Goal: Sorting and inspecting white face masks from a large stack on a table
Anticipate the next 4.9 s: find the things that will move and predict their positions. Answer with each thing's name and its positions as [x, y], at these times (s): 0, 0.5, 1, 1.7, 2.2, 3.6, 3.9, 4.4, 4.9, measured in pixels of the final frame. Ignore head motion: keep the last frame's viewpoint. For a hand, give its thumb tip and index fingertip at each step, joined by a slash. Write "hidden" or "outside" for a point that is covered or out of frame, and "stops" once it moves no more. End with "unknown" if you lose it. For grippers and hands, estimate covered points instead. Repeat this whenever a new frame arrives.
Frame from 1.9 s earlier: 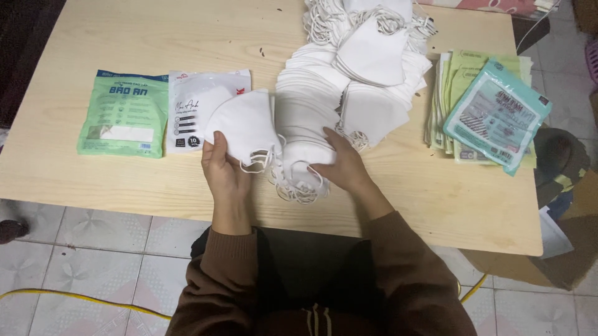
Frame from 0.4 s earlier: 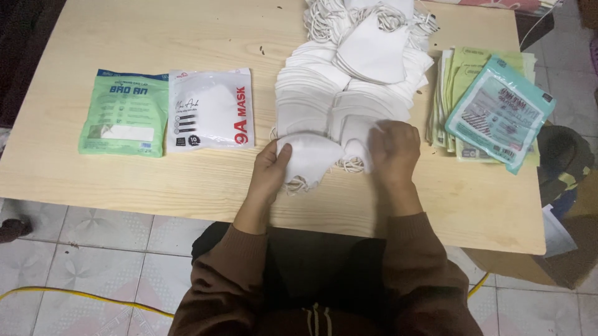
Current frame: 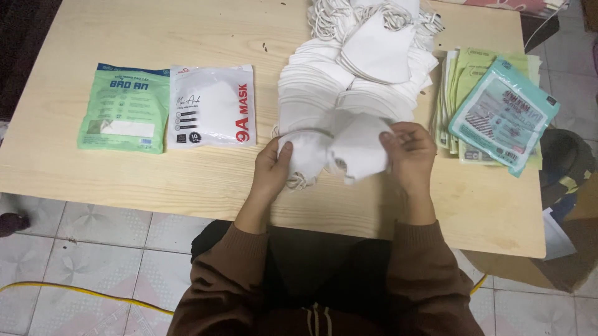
stack of white face masks: [306, 157] [317, 170] [317, 166] [316, 172] [315, 163] [320, 171] [316, 164] [317, 169] [307, 169]
left hand: [286, 142]/[294, 136] [292, 145]/[305, 144] [300, 149]/[311, 149] [308, 153]/[315, 147] [297, 148]/[302, 137] [299, 151]/[309, 156] [288, 146]/[298, 151] [293, 151]/[303, 161] [296, 151]/[305, 156]
right hand: [381, 133]/[392, 126] [339, 153]/[340, 143] [337, 148]/[338, 141] [329, 153]/[329, 147] [375, 143]/[386, 124] [341, 153]/[342, 143] [344, 149]/[348, 141] [344, 153]/[345, 145] [347, 148]/[351, 141]

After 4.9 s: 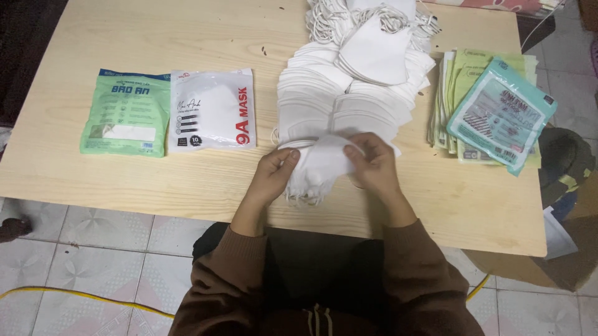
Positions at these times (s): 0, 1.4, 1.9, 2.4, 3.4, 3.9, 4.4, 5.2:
stack of white face masks: [306, 170] [311, 169] [302, 167] [295, 160] [238, 126] [287, 165] [310, 175] [308, 153]
white face mask: hidden [357, 158] [349, 169] hidden hidden hidden hidden hidden
white face mask: hidden hidden hidden hidden [321, 107] [328, 188] hidden hidden
left hand: [295, 152]/[304, 157] [291, 151]/[301, 141] [296, 164]/[306, 155] [271, 149]/[268, 141] [205, 127]/[210, 124] [280, 149]/[288, 153] [302, 161]/[308, 161] [296, 135]/[297, 130]
right hand: [346, 149]/[349, 142] [373, 148]/[379, 137] [359, 153]/[366, 143] [346, 145]/[343, 140] [346, 87]/[351, 87] [329, 167]/[321, 151] [317, 164]/[320, 145] [368, 139]/[376, 129]

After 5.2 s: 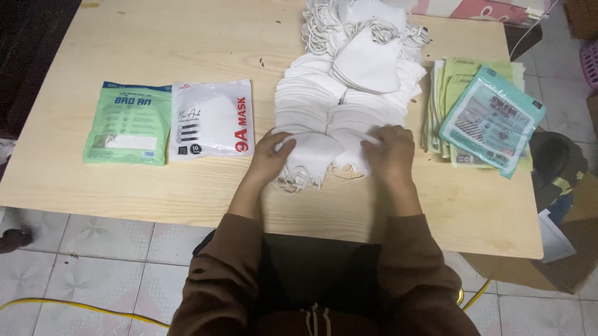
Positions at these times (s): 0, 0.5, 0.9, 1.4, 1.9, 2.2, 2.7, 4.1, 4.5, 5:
stack of white face masks: [306, 159] [307, 159] [318, 165] [318, 163] [312, 160] [312, 159] [308, 159] stops
left hand: [294, 141]/[295, 137] [293, 144]/[300, 137] [294, 145]/[306, 139] [294, 146]/[303, 138] [290, 144]/[296, 136] [286, 144]/[292, 136] [284, 143]/[290, 136] [281, 140]/[289, 135] [294, 147]/[291, 134] [284, 150]/[296, 145]
right hand: [365, 144]/[372, 134] [360, 149]/[371, 138] [331, 157]/[339, 149] [360, 142]/[370, 128] [372, 138]/[379, 130] [382, 131]/[390, 126] [384, 126]/[387, 127] [342, 140]/[345, 138] [334, 142]/[338, 139] [373, 140]/[387, 123]

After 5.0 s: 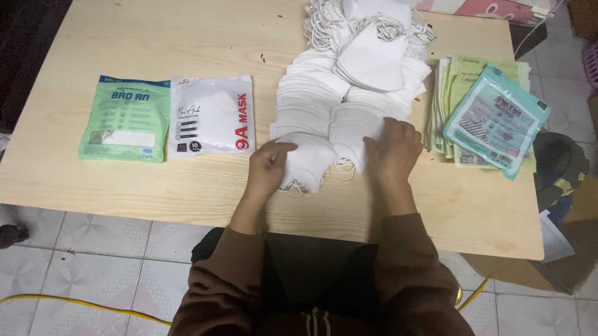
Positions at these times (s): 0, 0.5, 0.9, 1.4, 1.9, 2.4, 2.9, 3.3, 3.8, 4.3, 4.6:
white face mask: hidden hidden [351, 141] [338, 148] hidden hidden hidden hidden hidden hidden hidden
white face mask: hidden hidden hidden hidden hidden [353, 137] [367, 140] [348, 157] [342, 154] [337, 152] hidden
right hand: [374, 139]/[389, 122] [371, 134]/[382, 125] [367, 138]/[376, 134] [352, 137]/[363, 131] [348, 139]/[355, 126] [372, 132]/[379, 129] [393, 130]/[401, 127] [370, 136]/[378, 129] [333, 146]/[340, 141] [354, 135]/[358, 131] [331, 148]/[335, 143]

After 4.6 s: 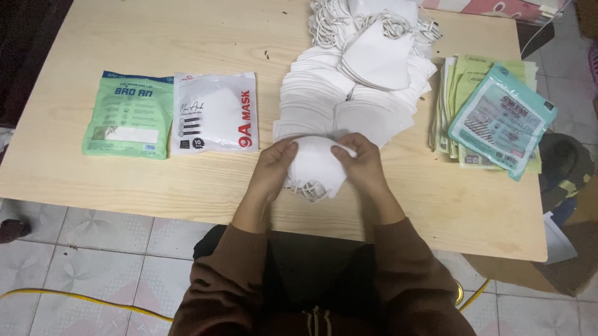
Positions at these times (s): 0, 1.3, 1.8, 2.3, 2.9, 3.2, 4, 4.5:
white face mask: hidden hidden hidden [360, 127] [370, 135] hidden hidden hidden
right hand: [335, 147]/[339, 142] [344, 145]/[347, 141] [355, 136]/[359, 126] [375, 135]/[389, 119] [392, 125]/[401, 125] [343, 140]/[352, 136] [336, 144]/[342, 140] [365, 133]/[380, 111]

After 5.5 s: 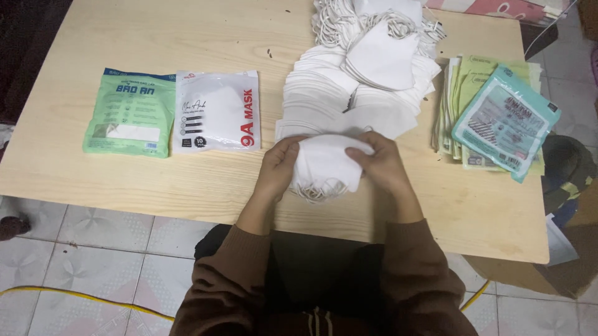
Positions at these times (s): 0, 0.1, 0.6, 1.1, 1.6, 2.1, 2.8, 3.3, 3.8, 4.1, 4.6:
stack of white face masks: [322, 166] [322, 166] [323, 166] [326, 169] [324, 170] [318, 171] [303, 162] [359, 129] [363, 136] stops
white face mask: hidden hidden hidden hidden [379, 125] [319, 126] [223, 127] [262, 146] [319, 169] stops
left hand: [294, 141]/[305, 136] [295, 142]/[306, 136] [301, 149]/[305, 134] [303, 153]/[313, 145] [306, 151]/[311, 148] [307, 154]/[306, 148] [198, 136]/[196, 132] [237, 148]/[238, 141] [300, 153]/[308, 151] [303, 155]/[309, 152] [308, 151]/[311, 145]
right hand: [345, 148]/[350, 141] [340, 151]/[344, 146] [360, 135]/[366, 107] [362, 137]/[362, 102] [402, 123]/[404, 120] [340, 154]/[341, 145] [305, 172]/[319, 127] [361, 145]/[391, 111] [376, 141]/[384, 126] [379, 141]/[381, 133] [381, 141]/[386, 137]

